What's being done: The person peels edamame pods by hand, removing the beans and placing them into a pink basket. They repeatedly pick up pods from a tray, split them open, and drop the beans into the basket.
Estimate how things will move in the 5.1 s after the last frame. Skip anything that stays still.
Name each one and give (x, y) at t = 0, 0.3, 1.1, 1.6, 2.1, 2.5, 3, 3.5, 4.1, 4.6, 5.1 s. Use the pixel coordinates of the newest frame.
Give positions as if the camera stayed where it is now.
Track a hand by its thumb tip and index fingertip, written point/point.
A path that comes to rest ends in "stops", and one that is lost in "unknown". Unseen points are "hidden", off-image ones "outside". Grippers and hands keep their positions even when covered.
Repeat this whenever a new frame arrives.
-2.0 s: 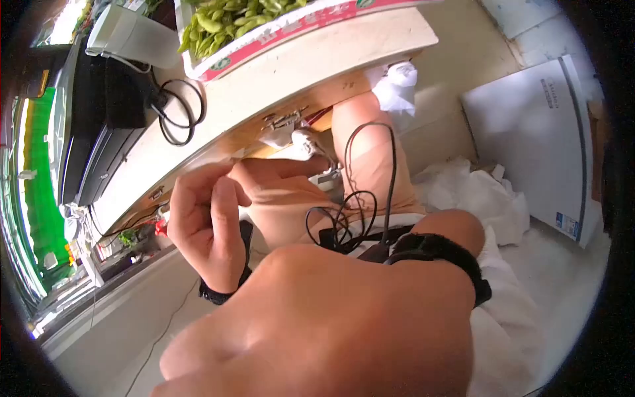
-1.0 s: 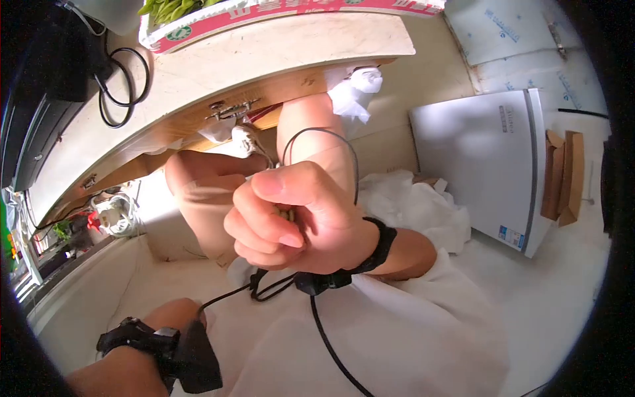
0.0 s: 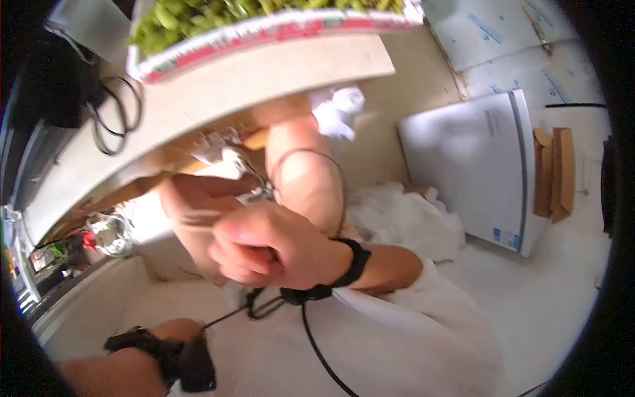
small green edamame pod: hidden hidden (194, 221) (213, 215) (216, 199) (213, 203) (135, 44) hidden hidden hidden hidden
handful of shelled beans: hidden hidden (257, 211) (252, 206) (251, 188) (241, 198) (274, 176) hidden hidden hidden outside
right hand: (227, 226)/(271, 260) (203, 275)/(206, 267) (221, 223)/(222, 215) (223, 217)/(221, 215) (228, 199)/(224, 197) (215, 210)/(221, 209) (272, 151)/(259, 168) (558, 216)/(518, 213) (599, 230)/(597, 207) unknown

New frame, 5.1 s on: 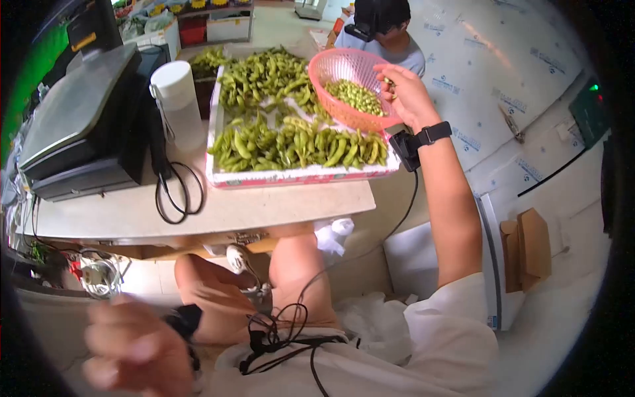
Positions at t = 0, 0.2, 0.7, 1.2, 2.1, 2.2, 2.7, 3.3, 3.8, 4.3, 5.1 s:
bunch of edamame pods: hidden hidden hidden hidden hidden hidden (259, 25) (229, 318) (229, 304) (234, 304) (228, 293)
left hand: (149, 394)/(124, 362) (199, 330)/(194, 308) (179, 320)/(177, 309) (166, 310)/(162, 300) (156, 293)/(152, 280) (157, 294)/(153, 281) (164, 304)/(165, 295) (208, 277)/(243, 278) (209, 275)/(241, 276) (214, 277)/(236, 274) (240, 296)/(248, 287)
right hand: (384, 69)/(376, 67) (383, 59)/(374, 66) (338, 62)/(343, 59) (241, 87)/(248, 61) (264, 69)/(268, 68) (267, 63)/(270, 64) (262, 34)/(267, 32) (250, 316)/(239, 306) (237, 297)/(220, 282) (229, 305)/(209, 290) (246, 291)/(232, 283)

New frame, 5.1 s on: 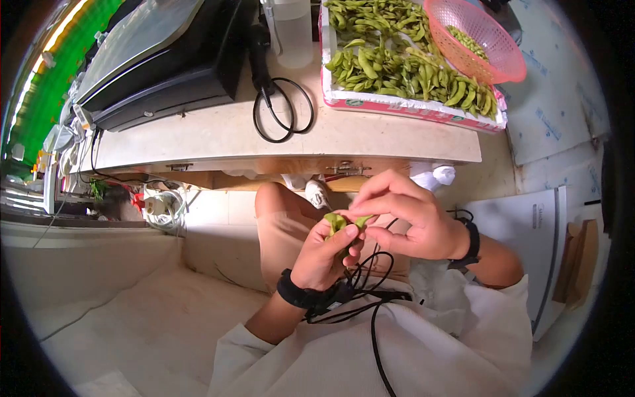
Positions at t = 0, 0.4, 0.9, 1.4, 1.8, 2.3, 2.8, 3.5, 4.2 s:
green edamame pod: (362, 221) (359, 233) (360, 209) (366, 210) (367, 206) (366, 207) (376, 207) (368, 218) (360, 229)
left hand: (352, 229)/(359, 220) (342, 233)/(348, 225) (354, 226)/(348, 215) (361, 228)/(357, 218) (362, 224)/(356, 213) (357, 223)/(356, 213) (355, 226)/(358, 218) (347, 220)/(347, 209) (350, 224)/(341, 202)
right hand: (371, 223)/(361, 210) (375, 226)/(367, 223) (370, 220)/(364, 218) (373, 219)/(372, 222) (374, 213)/(374, 214) (368, 218)/(375, 218) (369, 218)/(367, 217) (367, 222)/(371, 205) (365, 224)/(366, 215)

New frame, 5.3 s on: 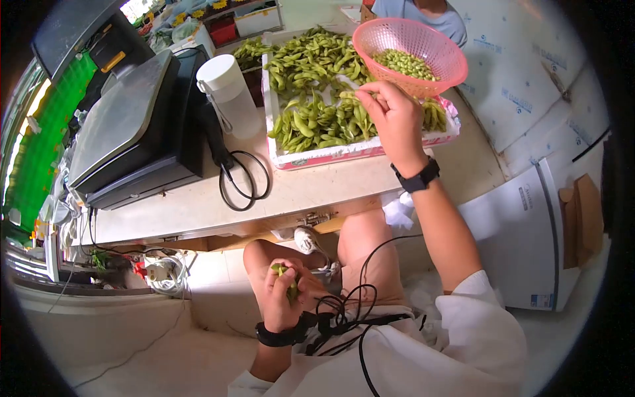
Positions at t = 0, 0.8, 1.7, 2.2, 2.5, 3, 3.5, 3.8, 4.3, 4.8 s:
bunch of edamame pods: (285, 279) (306, 281) (288, 271) (291, 273) (295, 274) (292, 270) (309, 280) (298, 279) (283, 275) (297, 276)
green edamame pod: hidden hidden (309, 257) (312, 254) (313, 253) (316, 253) (318, 247) (317, 248) (318, 254) (320, 249)
handful of shelled beans: hidden hidden (349, 247) (343, 265) (343, 264) hidden hidden hidden hidden hidden
left hand: (288, 270)/(288, 267) (321, 280)/(321, 272) (304, 274)/(308, 266) (311, 271)/(307, 264) (315, 268)/(310, 266) (310, 268)/(308, 266) (319, 270)/(313, 261) (313, 267)/(309, 262) (302, 268)/(305, 267) (312, 263)/(312, 259)
right hand: (363, 96)/(368, 94) (313, 279)/(311, 267) (329, 254)/(328, 249) (322, 271)/(321, 268) (323, 269)/(323, 269) (323, 266)/(323, 267) (326, 263)/(328, 263) (321, 264)/(326, 266) (314, 265)/(316, 267) (329, 254)/(317, 254)

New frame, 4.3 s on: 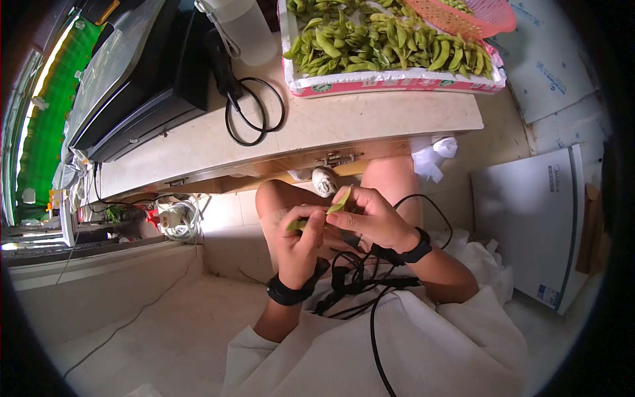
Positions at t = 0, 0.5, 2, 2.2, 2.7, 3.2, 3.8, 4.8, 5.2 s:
bunch of edamame pods: (296, 225) (312, 227) (298, 218) (287, 217) (275, 221) (280, 233) (323, 238) (304, 223) (308, 226)
green edamame pod: (340, 201) (343, 195) (341, 199) (339, 207) (373, 116) (385, 9) hidden hidden hidden
handful of shelled beans: hidden hidden (353, 227) (375, 206) (445, 132) (401, 181) (356, 225) (364, 212) (368, 210)
left hand: (319, 217)/(323, 216) (332, 213)/(331, 207) (319, 201)/(319, 204) (312, 206)/(313, 211) (296, 211)/(303, 208) (303, 224)/(306, 222) (346, 240)/(346, 227) (326, 218)/(326, 212) (331, 221)/(327, 216)
right hand: (335, 216)/(336, 218) (353, 203)/(338, 200) (345, 235)/(343, 234) (372, 209)/(367, 202) (413, 127)/(414, 126) (389, 23)/(391, 23) (337, 241)/(339, 228) (343, 220)/(340, 216) (346, 216)/(344, 216)

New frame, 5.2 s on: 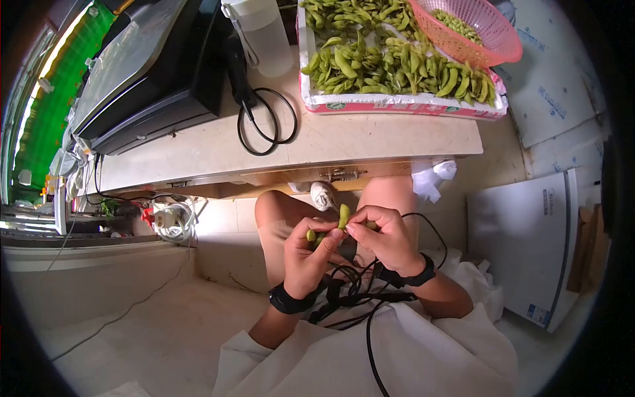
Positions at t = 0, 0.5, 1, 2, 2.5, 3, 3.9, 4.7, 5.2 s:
bunch of edamame pods: (314, 237) (321, 235) (320, 237) (338, 241) (332, 241) (311, 232) (317, 235) (320, 238) (294, 228)
green edamame pod: (343, 216) (351, 221) (347, 215) (351, 216) (346, 215) (349, 243) (347, 233) (360, 254) (333, 236)
left hand: (336, 234)/(332, 229) (341, 237)/(338, 234) (334, 235)/(335, 225) (335, 235)/(341, 217) (337, 231)/(338, 222) (336, 231)/(335, 225) (341, 235)/(339, 225) (343, 238)/(345, 230) (315, 224)/(318, 220)
right hand: (350, 230)/(348, 230) (354, 231)/(354, 228) (350, 230)/(353, 229) (352, 229)/(344, 225) (350, 226)/(348, 230) (351, 238)/(352, 242) (356, 234)/(357, 236) (348, 240)/(351, 246) (386, 201)/(368, 229)

